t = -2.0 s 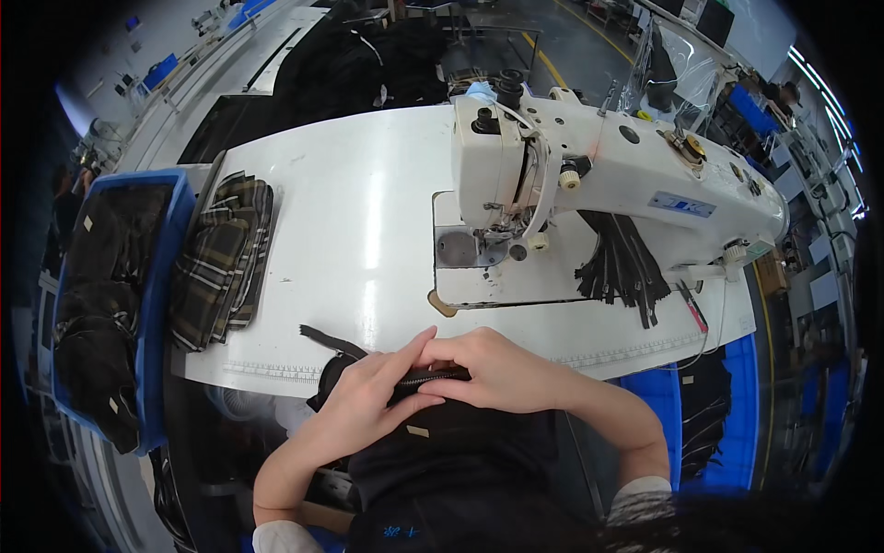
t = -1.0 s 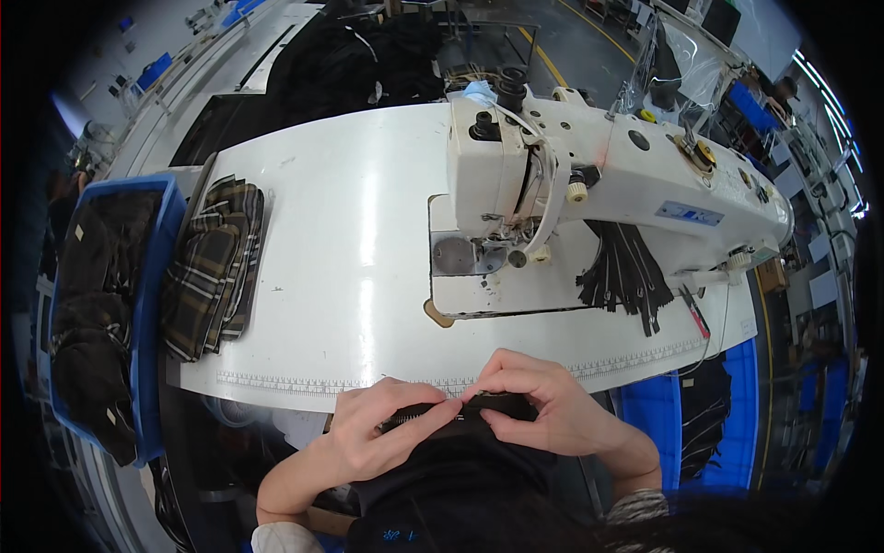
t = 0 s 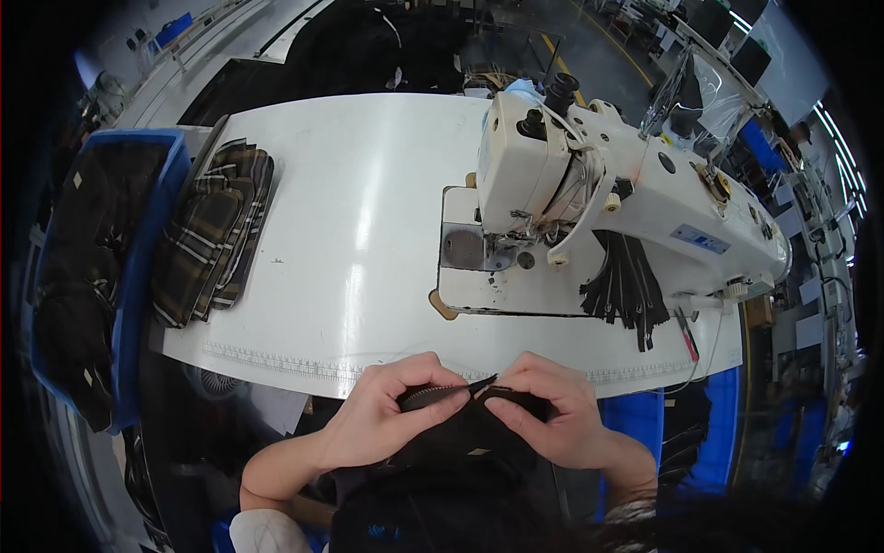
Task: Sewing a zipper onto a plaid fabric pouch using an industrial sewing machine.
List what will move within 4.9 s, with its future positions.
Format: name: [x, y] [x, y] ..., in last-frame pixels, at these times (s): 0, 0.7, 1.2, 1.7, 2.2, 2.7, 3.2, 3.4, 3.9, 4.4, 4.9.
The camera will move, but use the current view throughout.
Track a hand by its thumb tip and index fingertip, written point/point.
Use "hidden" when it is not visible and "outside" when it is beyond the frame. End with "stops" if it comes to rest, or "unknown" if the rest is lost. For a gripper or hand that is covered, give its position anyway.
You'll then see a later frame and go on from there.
left hand: [454, 403]/[457, 396] [462, 417]/[464, 402] [458, 403]/[454, 397] [463, 418]/[474, 405] [467, 416]/[475, 412] [470, 424]/[472, 409] [472, 424]/[478, 413] [470, 424]/[479, 415] [471, 423]/[478, 421] [470, 423]/[480, 421] [473, 424]/[473, 417]
right hand: [489, 408]/[491, 390] [495, 405]/[497, 391] [497, 416]/[503, 396] [494, 418]/[492, 403] [497, 426]/[493, 410] [501, 432]/[494, 416] [498, 414]/[498, 404] [500, 408]/[503, 396] [502, 411]/[509, 403] [501, 411]/[508, 403] [495, 410]/[502, 399]

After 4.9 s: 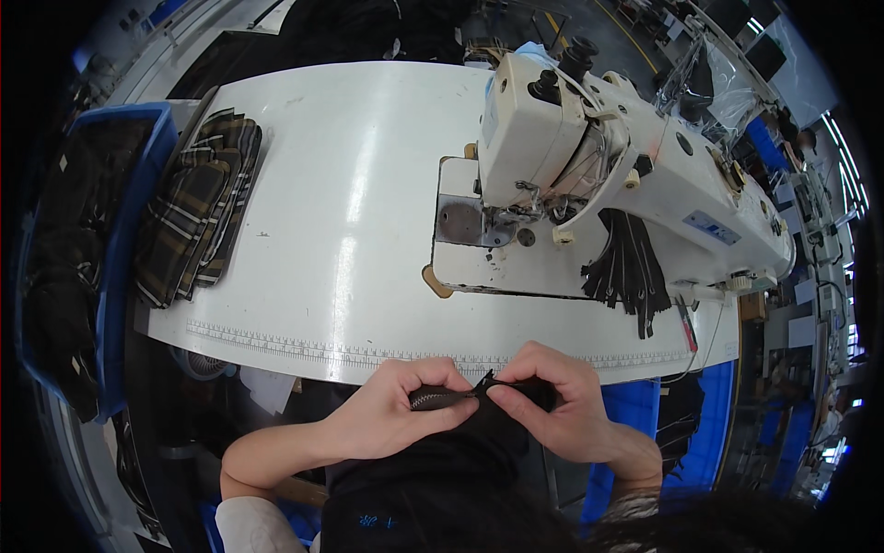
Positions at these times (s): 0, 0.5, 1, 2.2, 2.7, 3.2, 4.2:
black zippered fabric pouch: [485, 416] [479, 418] [480, 415] [474, 417] [472, 420] [468, 416] [461, 437]
left hand: [468, 410]/[468, 402] [459, 409]/[468, 403] [463, 412]/[463, 404] [456, 407]/[455, 393] [456, 412]/[455, 398] [451, 403]/[450, 389] [445, 428]/[463, 406]
right hand: [491, 396]/[500, 385] [486, 411]/[486, 394] [489, 402]/[493, 389] [486, 404]/[476, 388] [488, 416]/[485, 398] [483, 416]/[484, 400] [496, 429]/[488, 410]

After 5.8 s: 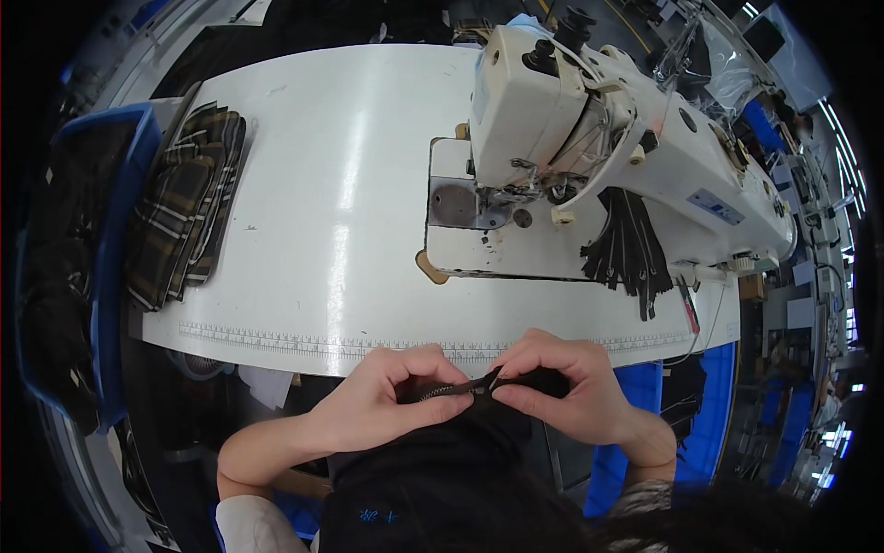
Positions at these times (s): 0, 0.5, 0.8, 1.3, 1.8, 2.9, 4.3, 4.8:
left hand: [460, 404]/[463, 397] [460, 409]/[467, 398] [461, 410]/[468, 398] [463, 414]/[469, 399] [463, 411]/[466, 398] [473, 406]/[471, 406] [468, 416]/[477, 405] [467, 423]/[475, 402]
right hand: [499, 398]/[501, 382] [502, 408]/[501, 394] [504, 414]/[500, 398] [494, 415]/[500, 400] [492, 418]/[494, 402] [497, 405]/[500, 396] [520, 434]/[506, 417] [501, 418]/[507, 400]

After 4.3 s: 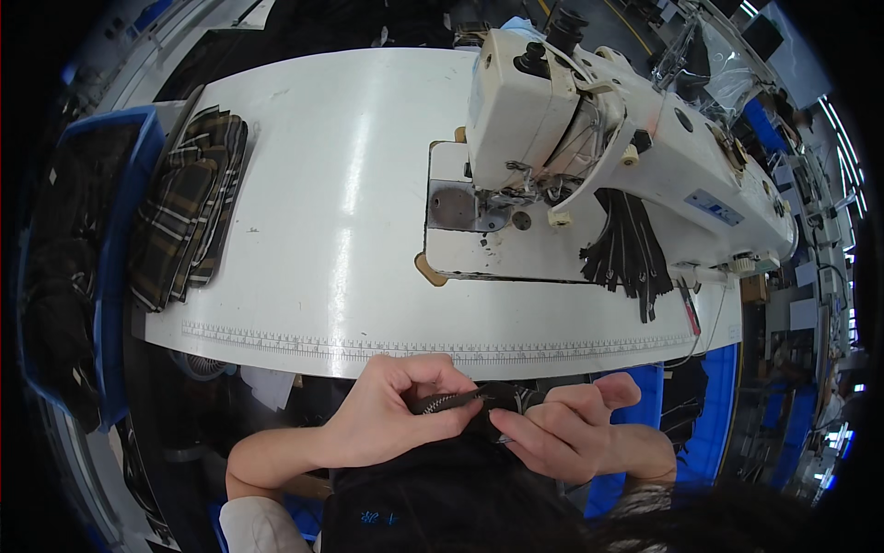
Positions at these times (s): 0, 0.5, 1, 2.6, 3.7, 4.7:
right hand: [517, 434]/[503, 417] [498, 418]/[503, 399] [493, 409]/[501, 395] [492, 403]/[509, 391] [510, 417]/[518, 425] [507, 415]/[526, 411]

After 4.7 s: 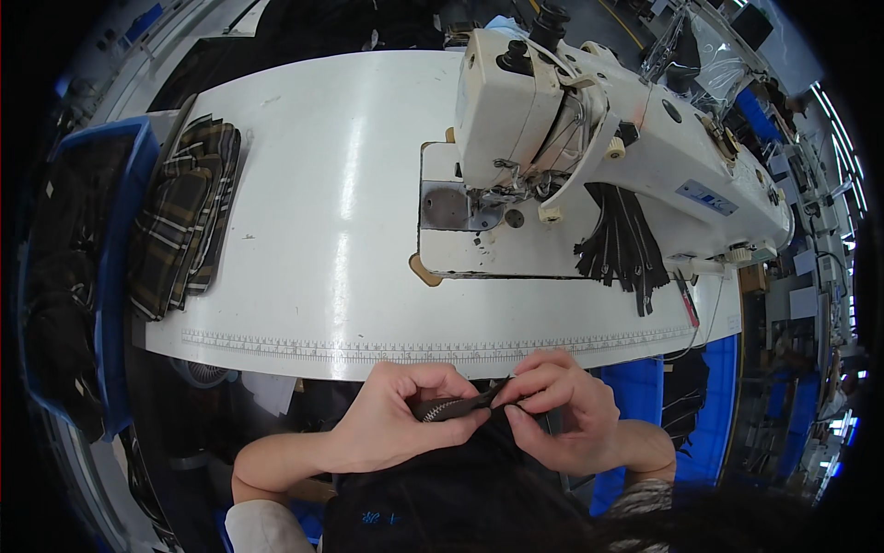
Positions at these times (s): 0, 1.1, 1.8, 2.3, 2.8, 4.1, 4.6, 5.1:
right hand: [504, 412]/[523, 408] [506, 437]/[506, 436] [507, 429]/[509, 417] [511, 448]/[502, 430] [508, 422]/[518, 429] [507, 420]/[515, 414] [504, 412]/[513, 398] [498, 400]/[506, 386]

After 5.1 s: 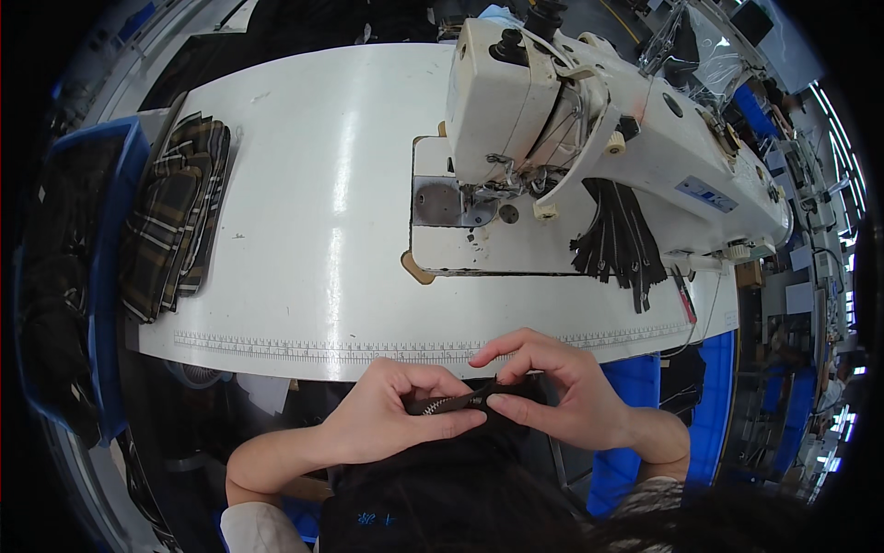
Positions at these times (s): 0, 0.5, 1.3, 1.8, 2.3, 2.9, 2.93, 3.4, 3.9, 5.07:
black zippered fabric pouch: [490, 419] [489, 421] [491, 426] [490, 425] [485, 426] [608, 412] [612, 420] [699, 407] [687, 393] [687, 393]
left hand: [467, 422]/[473, 413] [471, 426]/[470, 417] [468, 429]/[464, 426] [462, 437]/[468, 428] [460, 429]/[458, 426] [535, 402]/[544, 369] [549, 413]/[561, 388] [455, 377]/[462, 377] [460, 380]/[475, 386] [489, 349]/[501, 344]
right hand: [493, 403]/[501, 388] [492, 411]/[501, 398] [485, 408]/[481, 398] [485, 406]/[481, 399] [479, 403]/[475, 398] [582, 462]/[614, 414] [600, 464]/[623, 418] [673, 468]/[681, 445] [604, 295]/[611, 290] [538, 282]/[535, 227]

